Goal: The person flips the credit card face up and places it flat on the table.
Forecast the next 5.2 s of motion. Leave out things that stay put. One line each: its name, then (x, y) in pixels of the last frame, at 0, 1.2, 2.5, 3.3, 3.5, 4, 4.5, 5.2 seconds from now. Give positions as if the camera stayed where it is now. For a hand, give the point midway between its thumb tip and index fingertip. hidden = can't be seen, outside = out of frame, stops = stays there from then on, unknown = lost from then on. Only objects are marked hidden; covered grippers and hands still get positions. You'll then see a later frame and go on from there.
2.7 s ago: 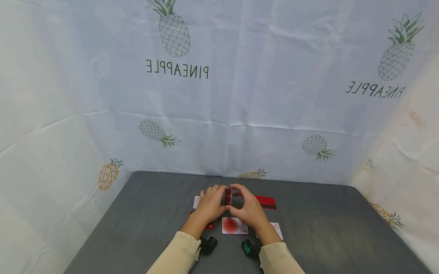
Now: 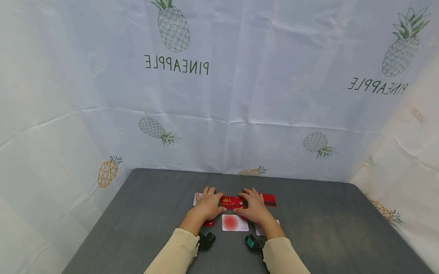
left hand: (224, 205) (225, 203) (250, 208) (249, 204) (249, 205) (252, 206) (254, 205) (256, 208)

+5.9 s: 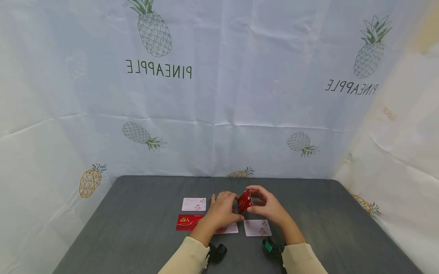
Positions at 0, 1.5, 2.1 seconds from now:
right hand: (247, 199) (255, 205) (260, 208)

